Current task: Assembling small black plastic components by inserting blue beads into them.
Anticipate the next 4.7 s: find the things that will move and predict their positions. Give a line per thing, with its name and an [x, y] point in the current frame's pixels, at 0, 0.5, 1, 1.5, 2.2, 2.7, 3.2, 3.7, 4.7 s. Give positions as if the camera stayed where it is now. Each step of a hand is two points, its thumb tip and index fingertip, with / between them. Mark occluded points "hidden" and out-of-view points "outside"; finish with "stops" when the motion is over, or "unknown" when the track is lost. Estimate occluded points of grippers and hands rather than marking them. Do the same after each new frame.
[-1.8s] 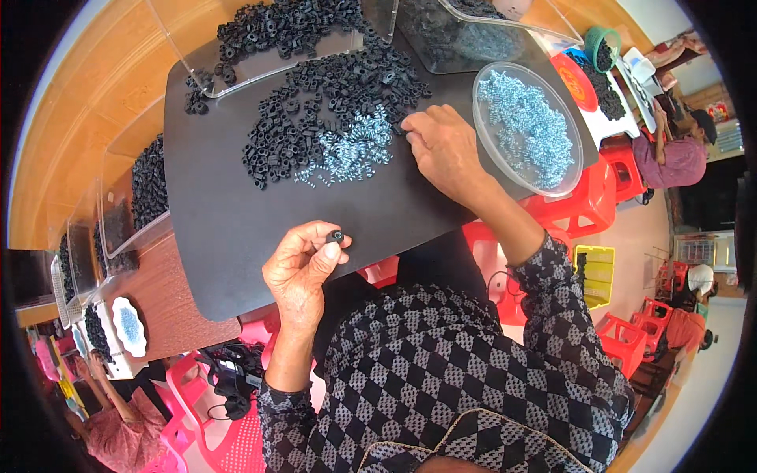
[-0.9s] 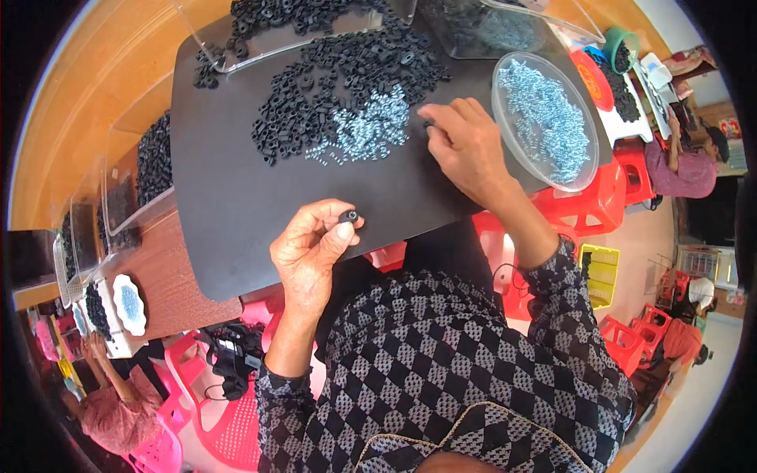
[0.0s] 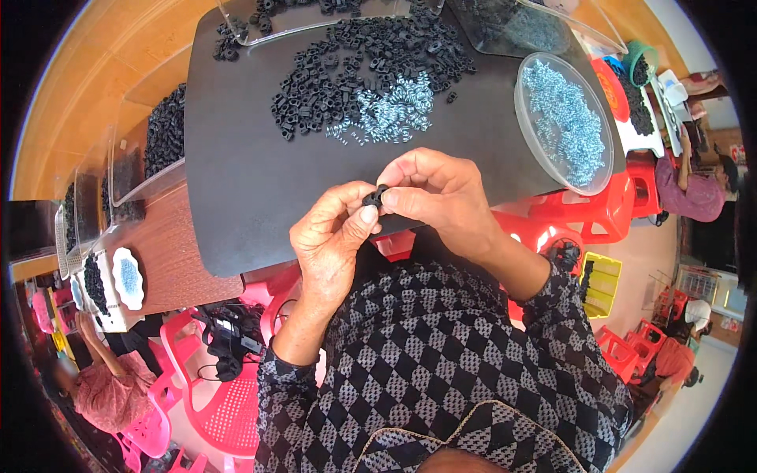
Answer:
black plastic housing: [371, 201] [381, 208] [383, 217] [381, 219] [377, 223] [376, 223] [377, 215] [385, 210] [432, 153]
small black plastic plunger: [382, 190] [388, 204] [391, 212] [391, 212] hidden hidden hidden hidden hidden
left hand: [377, 208]/[371, 188] [382, 217]/[378, 206] [391, 226]/[387, 214] [389, 230]/[384, 213] [382, 231]/[380, 218] [380, 226]/[376, 214] [381, 221]/[379, 212] [376, 209]/[375, 200] [371, 209]/[373, 198]
right hand: [387, 194]/[386, 189] [396, 209]/[400, 200] [403, 224]/[415, 216] [407, 221]/[418, 213] [392, 227]/[410, 221] [392, 237]/[401, 225] [392, 243]/[397, 221] [382, 233]/[398, 209] [432, 167]/[440, 136]

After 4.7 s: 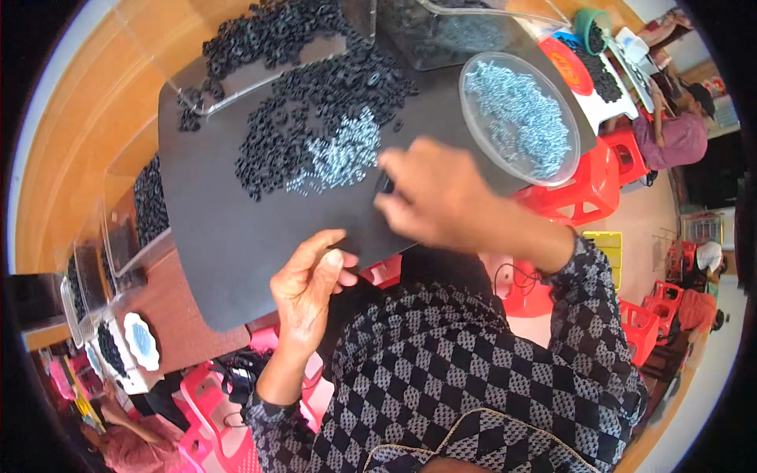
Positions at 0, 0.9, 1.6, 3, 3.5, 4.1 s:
black plastic housing: hidden hidden hidden [337, 217] [337, 229] [317, 214]
left hand: [337, 250]/[341, 237] [285, 115]/[288, 100] [309, 102]/[320, 94] [340, 224]/[337, 209] [336, 236]/[337, 222] [318, 218]/[319, 213]
right hand: [389, 197]/[387, 167] [471, 24]/[475, 12] [436, 182]/[436, 174] [361, 212]/[360, 196] [356, 226]/[359, 216] [342, 241]/[346, 228]

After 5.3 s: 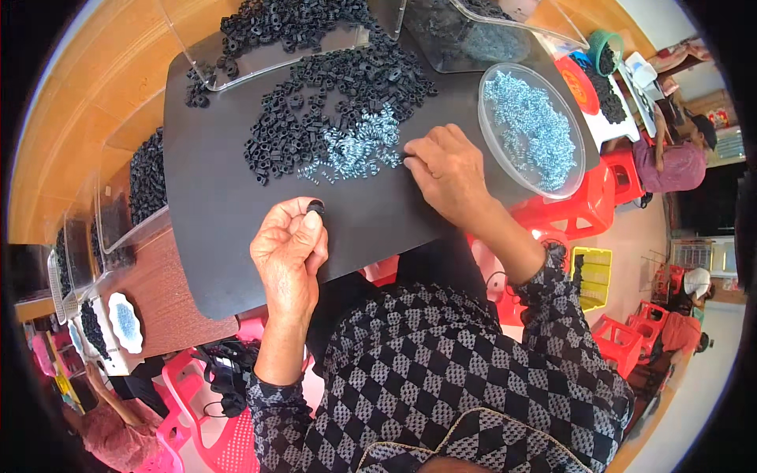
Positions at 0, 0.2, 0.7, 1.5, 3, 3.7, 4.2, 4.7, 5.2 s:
black plastic housing: [316, 207] [319, 209] [312, 215] [347, 215] [283, 181] [291, 202] [352, 245] [387, 269] [390, 271]
small black plastic plunger: hidden hidden hidden hidden [318, 208] [325, 223] [366, 237] [405, 262] [403, 261]
left hand: [313, 210]/[315, 205] [316, 214]/[317, 209] [312, 218]/[314, 211] [349, 221]/[346, 206] [270, 187]/[289, 177] [275, 206]/[296, 193] [350, 252]/[349, 232] [387, 276]/[389, 259] [396, 279]/[393, 262]
right hand: [414, 159]/[414, 151] [406, 158]/[405, 151] [407, 156]/[412, 155] [384, 198]/[381, 206] [316, 227]/[333, 214] [331, 224]/[339, 214] [370, 243]/[367, 233] [408, 266]/[410, 261] [408, 268]/[405, 261]

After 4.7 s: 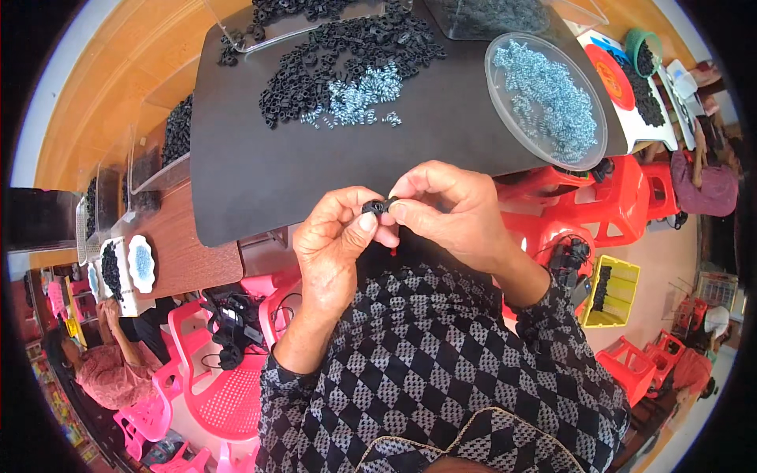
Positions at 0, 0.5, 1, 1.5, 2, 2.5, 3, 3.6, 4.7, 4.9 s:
black plastic housing: [374, 208] [378, 213] [375, 204] [380, 195] [366, 195] [347, 220] [345, 222] [351, 220] [346, 227] [344, 227]
small black plastic plunger: [392, 201] [393, 204] [389, 198] [398, 190] [380, 188] [361, 214] [359, 216] [365, 215] [357, 220] [355, 221]
left hand: [372, 215]/[378, 200] [382, 220]/[383, 205] [379, 211]/[382, 195] [383, 200]/[382, 182] [366, 202]/[370, 188] [347, 227]/[353, 214] [347, 227]/[352, 216] [358, 227]/[360, 215] [347, 233]/[343, 218] [345, 231]/[341, 218]
right hand: [394, 205]/[398, 202] [397, 212]/[395, 204] [390, 203]/[397, 195] [397, 200]/[403, 188] [384, 197]/[383, 185] [362, 219]/[369, 213] [361, 218]/[364, 212] [370, 220]/[370, 210] [365, 225]/[375, 219] [363, 236]/[375, 225]

